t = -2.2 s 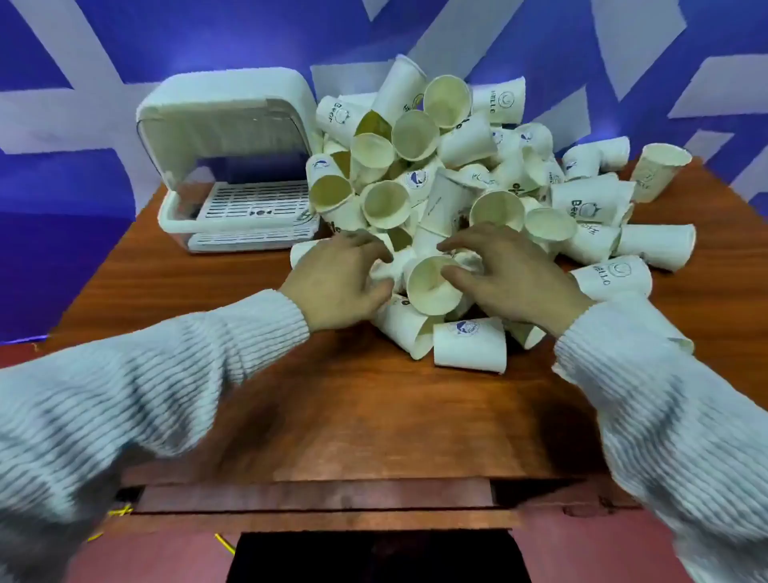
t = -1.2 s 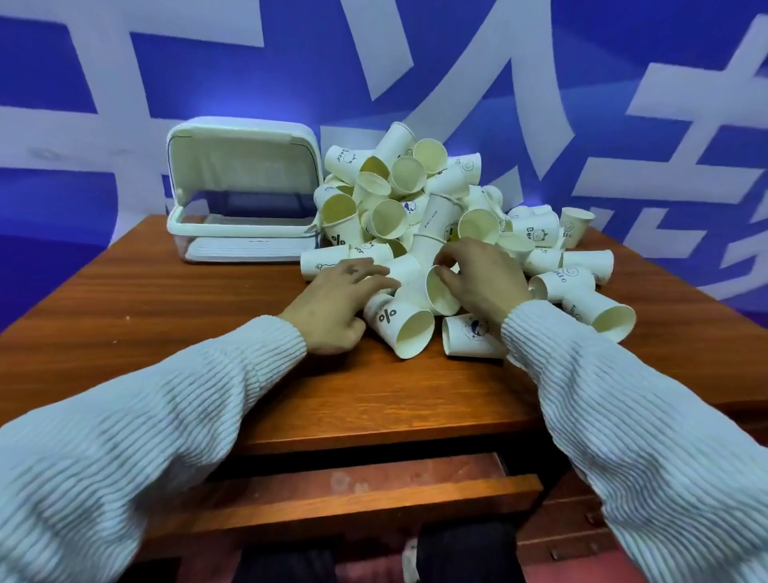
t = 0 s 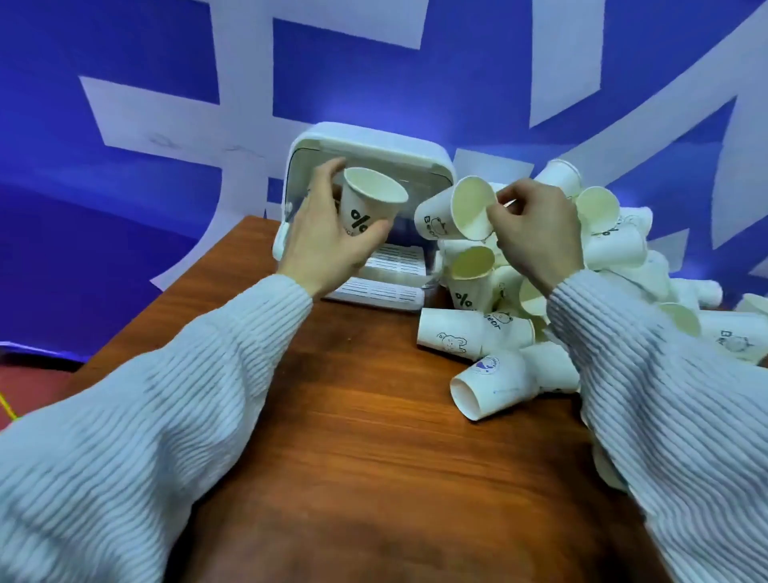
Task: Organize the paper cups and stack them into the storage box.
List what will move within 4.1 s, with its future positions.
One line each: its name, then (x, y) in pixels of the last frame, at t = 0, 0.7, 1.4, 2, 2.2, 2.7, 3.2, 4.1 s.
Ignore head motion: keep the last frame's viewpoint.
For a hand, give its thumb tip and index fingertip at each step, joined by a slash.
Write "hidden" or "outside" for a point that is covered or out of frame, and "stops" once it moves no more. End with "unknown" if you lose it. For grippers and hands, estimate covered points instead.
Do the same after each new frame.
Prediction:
white paper cup with % logo: (368, 202) (376, 200) (406, 253) (406, 253) (406, 253) (406, 253) (406, 253) hidden
white paper cup with Bear lettering: (455, 212) (401, 273) hidden hidden hidden hidden hidden hidden
white paper cup with bear drawing: (450, 333) (450, 333) (450, 333) (455, 342) (436, 330) (385, 292) (373, 287) (377, 254)
white paper cup with blue logo: (492, 385) (492, 385) (492, 385) (488, 391) (490, 377) (459, 277) (430, 228) (412, 255)
left hand: (389, 225)/(347, 168) (389, 218)/(348, 174) (439, 260)/(397, 238) (451, 367)/(454, 306) (440, 358)/(433, 304) (410, 305)/(366, 260) (397, 297)/(354, 253) (403, 264)/(357, 211)
right hand: (495, 205)/(489, 210) (426, 241)/(429, 240) (487, 250)/(484, 254) (512, 421)/(475, 363) (508, 407)/(477, 353) (458, 309)/(460, 257) (460, 233)/(452, 171) (426, 244)/(405, 212)

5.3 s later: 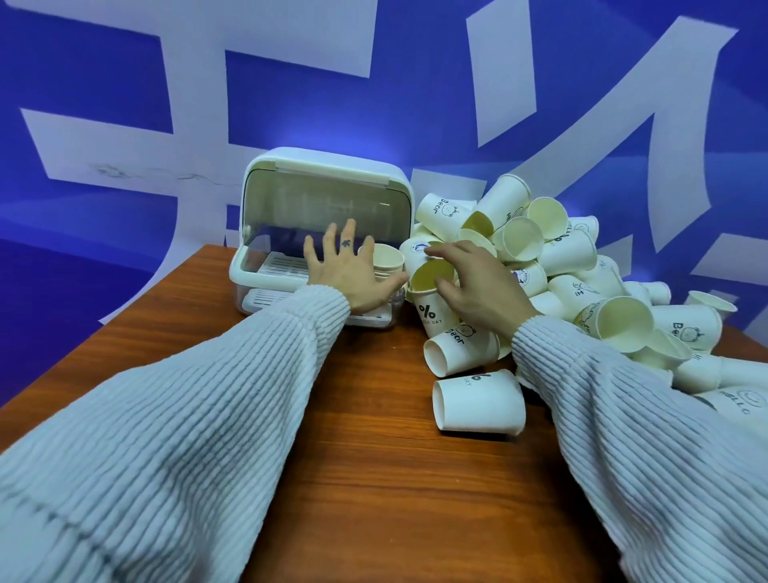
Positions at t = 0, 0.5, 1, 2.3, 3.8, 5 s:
white paper cup with % logo: (434, 298) (442, 305) (345, 218) hidden hidden hidden
white paper cup with blue logo: (422, 252) (453, 248) (418, 216) hidden hidden hidden
white printed paper cup: hidden hidden (418, 329) (418, 329) (321, 188) (376, 248)
white paper cup with Bear lettering: (461, 350) (461, 350) (461, 350) (461, 350) (373, 214) hidden
left hand: (404, 271)/(369, 237) (435, 303)/(428, 293) (339, 224)/(340, 224) (387, 276)/(408, 245) (293, 175)/(292, 167) (352, 239)/(345, 242)
right hand: (440, 278)/(427, 251) (484, 221)/(475, 220) (458, 204)/(455, 197) (457, 273)/(450, 279) (378, 218)/(373, 211) (459, 242)/(445, 236)

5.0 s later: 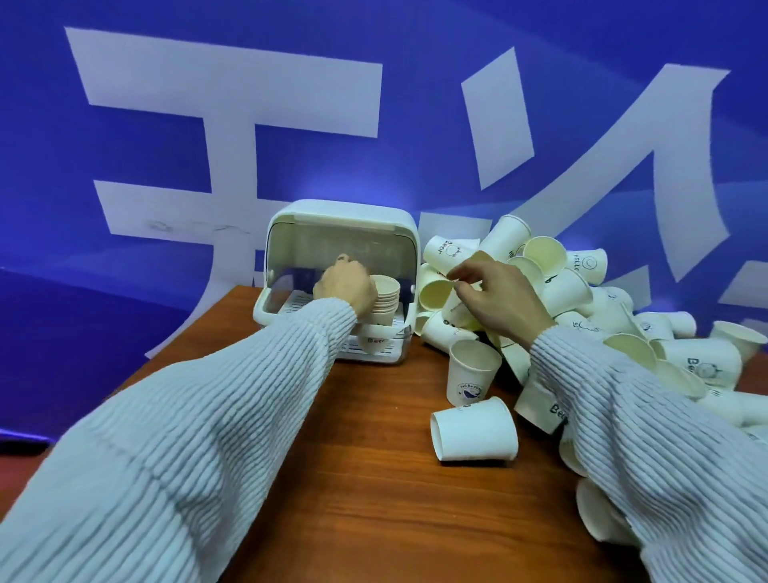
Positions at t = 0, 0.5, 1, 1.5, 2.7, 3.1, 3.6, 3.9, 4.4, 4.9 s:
white paper cup with % logo: (474, 432) (474, 432) (442, 380) (316, 244) (367, 280) (367, 280) (367, 280) (367, 280) (367, 280) hidden
white paper cup with blue logo: (472, 373) (474, 375) (453, 319) (377, 259) hidden hidden hidden hidden hidden hidden
white printed paper cup: hidden (469, 299) (469, 299) (469, 299) (469, 299) (482, 295) (487, 295) (460, 258) (326, 220) (340, 237)
white paper cup with bear drawing: hidden hidden hidden hidden hidden (619, 365) (611, 340) (541, 280) (388, 241) (364, 281)
left hand: (362, 281)/(356, 282) (480, 403)/(460, 394) (443, 403)/(443, 362) (341, 255)/(297, 217) (462, 321)/(454, 294) (494, 311)/(481, 270) (499, 298)/(479, 269) (478, 254)/(451, 219) (333, 214)/(305, 187) (331, 227)/(331, 197)
right hand: (458, 283)/(445, 278) (468, 366)/(480, 371) (470, 322)/(472, 325) (389, 255)/(378, 250) (538, 281)/(523, 268) (631, 324)/(620, 313) (629, 306)/(618, 304) (573, 260)/(567, 269) (420, 230)/(415, 220) (387, 271)/(379, 276)

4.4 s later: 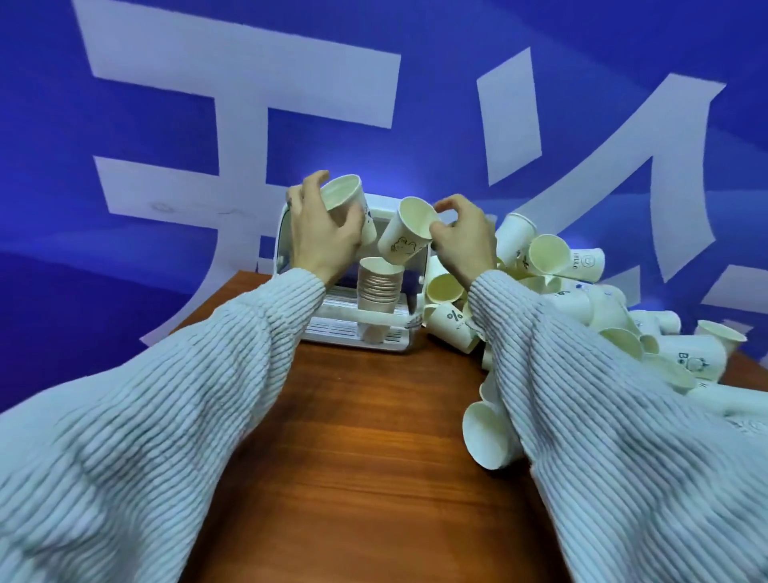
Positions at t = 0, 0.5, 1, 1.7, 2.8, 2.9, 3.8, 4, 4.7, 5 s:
white printed paper cup: (348, 208) (360, 226) (403, 232) (391, 243) (382, 267) (382, 267) (382, 267) (382, 267) hidden hidden
white paper cup with bear drawing: (407, 231) (378, 270) hidden hidden hidden hidden hidden hidden hidden hidden
white paper cup with blue logo: hidden hidden hidden hidden (515, 425) (511, 424) (449, 332) (452, 327) (363, 238) (347, 236)
white paper cup with HELLO smiley: hidden hidden (507, 383) (507, 383) (509, 369) (515, 371) (476, 357) (467, 359) (412, 228) (386, 256)
left hand: (356, 202)/(328, 174) (352, 215)/(352, 186) (403, 223)/(411, 204) (394, 233)/(400, 216) (512, 451)/(509, 390) (503, 442)/(498, 385) (463, 345)/(445, 369) (466, 332)/(455, 357) (346, 213)/(348, 219) (328, 212)/(331, 214)
right hand: (437, 222)/(433, 212) (400, 261)/(391, 266) (452, 250)/(448, 250) (452, 262)/(448, 261) (515, 378)/(500, 342) (513, 375)/(505, 343) (479, 350)/(476, 310) (445, 359)/(452, 297) (398, 233)/(430, 202) (371, 264)/(389, 237)

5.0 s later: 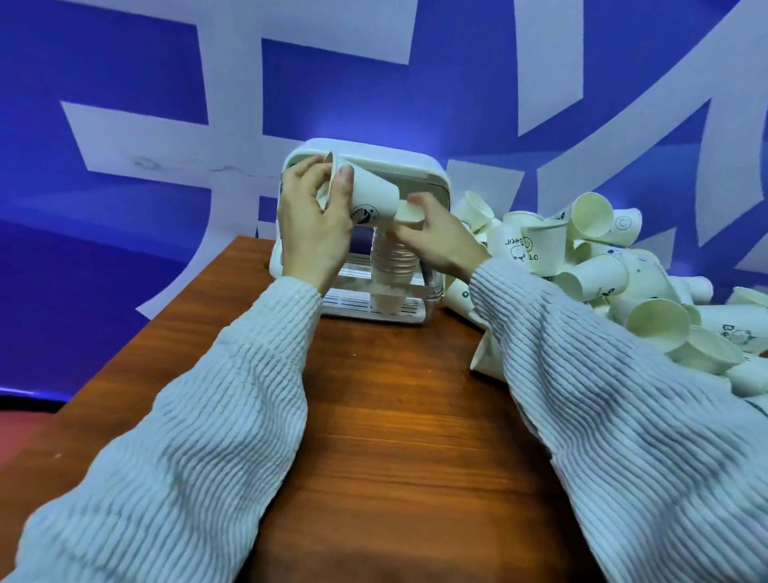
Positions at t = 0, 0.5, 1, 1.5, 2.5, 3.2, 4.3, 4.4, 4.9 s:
white paper cup with blue logo: (364, 195) (400, 189) (407, 227) (400, 222) hidden hidden hidden hidden hidden
white printed paper cup: hidden hidden hidden (478, 300) (408, 187) (382, 174) (395, 213) stops
white paper cup with Bear lettering: (488, 357) (488, 357) (488, 357) (541, 362) (496, 197) (400, 219) hidden hidden hidden
white paper cup with % logo: (463, 301) (463, 301) (463, 301) (463, 301) (463, 301) (463, 301) (482, 312) (483, 315) (504, 305)
white paper cup with Bear lettering: hidden hidden hidden hidden hidden hidden (506, 269) (512, 269) (540, 272)
left hand: (342, 166)/(344, 169) (400, 188)/(397, 194) (430, 247)/(410, 231) (507, 322)/(486, 321) (404, 191)/(397, 165) (374, 176)/(378, 154) (462, 307)/(476, 269) (461, 302)/(474, 270) (502, 327)/(505, 272)
right hand: (389, 228)/(408, 196) (384, 241)/(408, 218) (462, 267)/(450, 238) (516, 376)/(500, 315) (477, 217)/(500, 159) (379, 245)/(403, 202) (502, 272)/(509, 232) (510, 274)/(522, 247) (536, 292)/(543, 227)

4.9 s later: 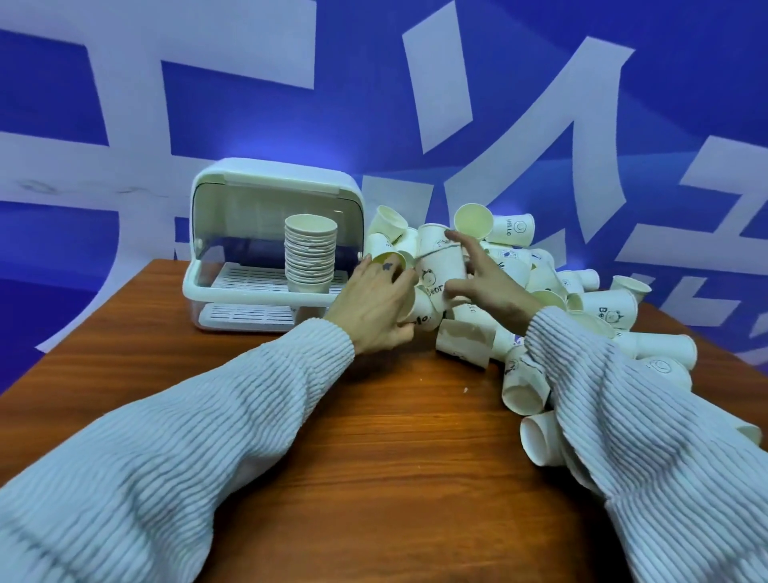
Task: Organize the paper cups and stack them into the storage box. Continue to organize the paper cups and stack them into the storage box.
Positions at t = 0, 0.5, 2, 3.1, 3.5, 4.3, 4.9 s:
white paper cup with % logo: (419, 307) (272, 195) hidden hidden hidden hidden hidden
white paper cup with Bear lettering: (443, 274) (348, 179) hidden hidden hidden hidden hidden
stack of nested paper cups: (310, 264) (310, 264) (329, 244) (336, 243) stops
white printed paper cup: (466, 340) hidden hidden (475, 348) (467, 345) (271, 216) (301, 220)
white paper cup: hidden hidden hidden (529, 306) (526, 313) (340, 253) (332, 289)
left hand: (415, 326)/(414, 276) (279, 182)/(244, 147) (342, 249)/(308, 214) (465, 373)/(467, 313) (463, 359)/(453, 316) (297, 228)/(241, 193) (326, 233)/(286, 195)
right hand: (439, 292)/(443, 234) (341, 190)/(370, 146) (342, 270)/(363, 210) (521, 292)/(510, 267) (550, 332)/(505, 297) (324, 249)/(353, 226) (348, 262)/(353, 230)

